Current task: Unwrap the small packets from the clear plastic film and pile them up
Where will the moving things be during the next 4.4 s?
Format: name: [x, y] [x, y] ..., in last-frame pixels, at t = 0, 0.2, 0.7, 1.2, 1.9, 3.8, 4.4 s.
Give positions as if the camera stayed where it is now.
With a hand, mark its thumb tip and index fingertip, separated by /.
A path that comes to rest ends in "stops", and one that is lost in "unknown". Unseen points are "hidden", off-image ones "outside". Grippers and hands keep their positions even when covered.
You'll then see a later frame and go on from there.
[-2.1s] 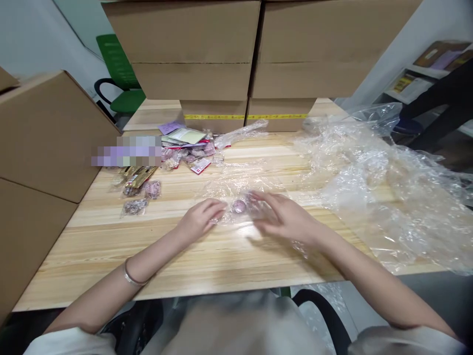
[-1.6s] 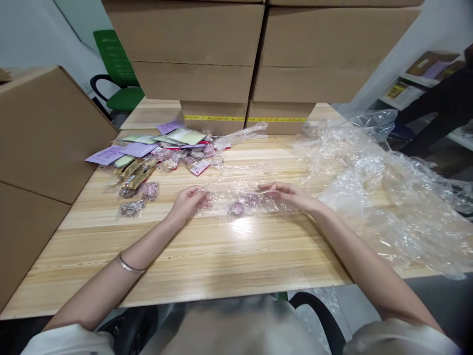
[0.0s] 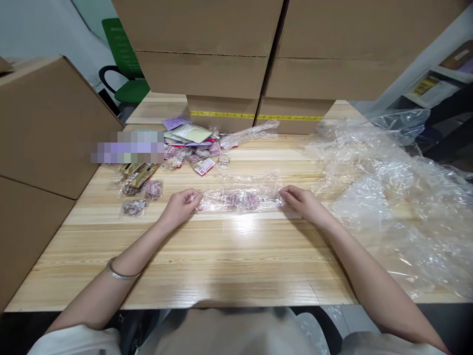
clear plastic film sheet: [241, 195] [240, 196] [243, 198] [242, 206] [222, 204] hidden hidden
small clear packet of pink trinkets: [242, 200] [240, 202] [242, 200] [245, 206] [229, 206] hidden hidden
left hand: [204, 197]/[201, 204] [202, 202]/[204, 196] [210, 203]/[216, 200] [224, 215]/[236, 198] [221, 217]/[225, 217] [232, 190]/[234, 183] [239, 192]/[240, 184]
right hand: [281, 192]/[282, 200] [280, 196]/[279, 194] [276, 202]/[269, 202] [268, 206]/[279, 197] [234, 223]/[232, 200] unknown

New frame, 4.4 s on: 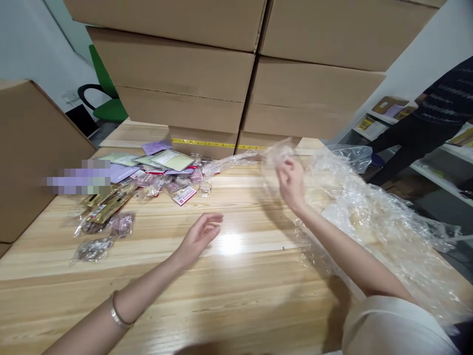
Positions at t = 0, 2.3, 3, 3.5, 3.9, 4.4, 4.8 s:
clear plastic film sheet: [279, 170] [203, 345] [228, 288] [235, 287] stops
purple flat sachet: hidden hidden hidden hidden hidden [191, 211] [227, 261]
silver and pale green foil sachet: [173, 160] [173, 160] [173, 160] [173, 160] [176, 158] [218, 226] [264, 259]
left hand: [219, 228]/[221, 217] [200, 230]/[216, 203] [197, 231]/[195, 232] [177, 182]/[178, 172] [171, 168]/[180, 165] [185, 203]/[189, 203] [219, 256]/[218, 266]

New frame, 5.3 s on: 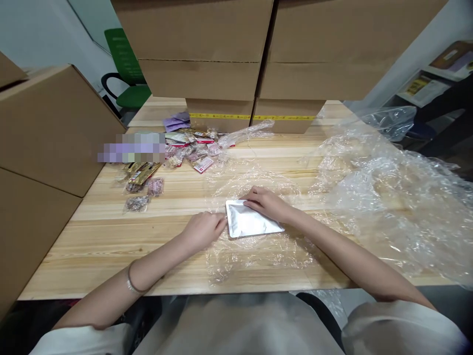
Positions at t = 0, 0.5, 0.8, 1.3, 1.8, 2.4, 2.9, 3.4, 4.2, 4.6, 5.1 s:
clear plastic film sheet: [255, 227] [253, 213] [255, 210] [255, 202] [254, 200] [250, 199] [249, 204] [249, 205] [246, 206] [251, 205] [252, 207]
purple flat sachet: hidden hidden hidden [255, 224] [255, 224] [246, 205] [240, 206] [242, 206] hidden hidden hidden
silver and pale green foil sachet: [252, 219] [254, 217] [254, 217] [254, 217] [254, 217] [257, 204] [260, 208] [256, 209] [243, 206] [244, 205] [243, 202]
left hand: [225, 222]/[223, 229] [222, 253]/[232, 250] [209, 247]/[222, 243] [227, 238]/[228, 226] [221, 211]/[228, 198] [218, 199]/[220, 208] [211, 205]/[211, 200] [213, 207]/[220, 208] [204, 219]/[213, 208] [231, 217]/[246, 200] [222, 205]/[245, 196]
right hand: [250, 199]/[243, 197] [292, 251]/[282, 246] [296, 239]/[287, 237] [282, 195]/[286, 211] [281, 209]/[279, 192] [280, 202]/[278, 211] [286, 197]/[288, 193] [284, 209]/[277, 212] [248, 228]/[239, 206] [249, 220]/[239, 204] [318, 133]/[320, 131]

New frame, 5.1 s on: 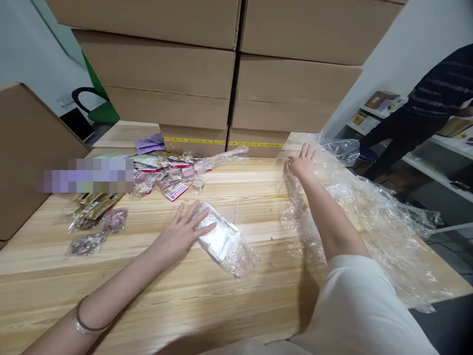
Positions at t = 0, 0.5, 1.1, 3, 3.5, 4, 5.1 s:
clear plastic film sheet: [225, 242] [212, 228] [208, 232] [303, 158] [288, 149] stops
purple flat sachet: hidden hidden hidden [305, 157] [288, 149] stops
silver and pale green foil sachet: [217, 235] [207, 225] [209, 231] hidden hidden hidden hidden
large clear plastic film sheet: hidden hidden [305, 208] [293, 211] [293, 217] [255, 258] [209, 283]
left hand: [194, 239]/[219, 228] [232, 254]/[235, 245] [219, 261]/[226, 233] [230, 208]/[237, 214] [234, 211]/[238, 215] [208, 217]/[204, 211] [167, 202]/[165, 185]
right hand: [288, 160]/[290, 158] [288, 169]/[290, 168] [280, 169]/[286, 175] [312, 151]/[305, 154] [267, 169]/[277, 171] [226, 221]/[217, 205] [193, 186]/[186, 173]

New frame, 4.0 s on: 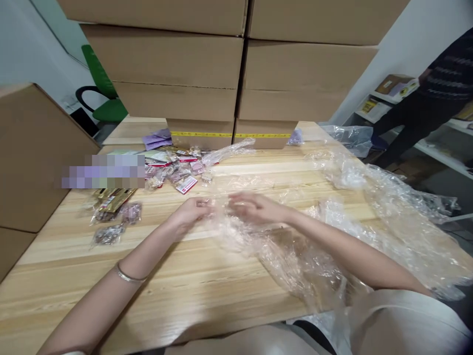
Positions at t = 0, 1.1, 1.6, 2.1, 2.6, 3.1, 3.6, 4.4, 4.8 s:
large clear plastic film sheet: [270, 242] [224, 266] [224, 266] [224, 266] [224, 266] [224, 266] [220, 227] [220, 214] [198, 216]
small clear packet of purple trinkets: hidden hidden hidden [215, 235] [225, 239] [225, 239] [225, 239] [225, 239] [200, 235]
small clear packet of pale trinkets: hidden hidden hidden [226, 229] [201, 268] [201, 268] [201, 268] [201, 268] [190, 251]
left hand: [220, 206]/[215, 201] [179, 193]/[176, 178] [177, 180]/[178, 176] [218, 231]/[214, 236] [180, 253]/[183, 248] [149, 299]/[172, 269] [164, 235]/[160, 255] [168, 242]/[182, 232] [140, 240]/[138, 250]
right hand: [238, 209]/[227, 195] [202, 178]/[194, 165] [189, 172]/[187, 169] [243, 207]/[245, 211] [272, 233]/[259, 219] [273, 280]/[256, 265] [264, 208]/[268, 224] [257, 243]/[239, 223] [252, 217]/[248, 222]

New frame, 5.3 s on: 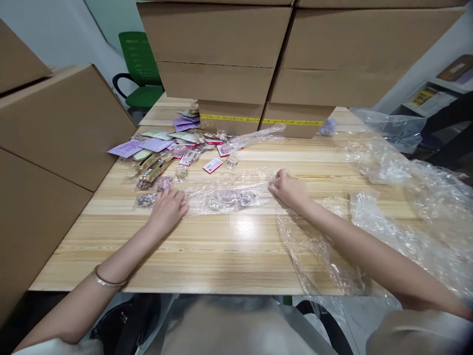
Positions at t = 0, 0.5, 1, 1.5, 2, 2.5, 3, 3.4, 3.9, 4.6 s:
large clear plastic film sheet: [228, 193] [233, 188] [234, 187] [212, 188] [206, 189] [233, 187] [239, 184] [334, 158] hidden hidden
small clear packet of purple trinkets: [234, 199] [234, 191] [235, 186] [235, 181] [226, 186] [234, 185] [241, 182] [335, 157] hidden hidden
clear plastic film sheet: [314, 242] [314, 242] [314, 242] [314, 242] [314, 242] [314, 242] [314, 242] [314, 242] [314, 242] [322, 227]
left hand: [184, 201]/[181, 204] [190, 198]/[198, 199] [215, 198]/[224, 180] [238, 202]/[242, 190] [205, 209]/[207, 209] [228, 199]/[235, 189] [238, 187]/[244, 184] [247, 185]/[246, 177] [244, 182]/[243, 177] [259, 195]/[255, 184]
right hand: [274, 182]/[278, 175] [270, 186]/[265, 190] [266, 181]/[281, 172] [230, 182]/[231, 178] [231, 189]/[225, 184] [232, 189]/[230, 191] [247, 192]/[234, 175] [333, 153]/[338, 155] [332, 120]/[342, 111] [314, 192]/[315, 193]

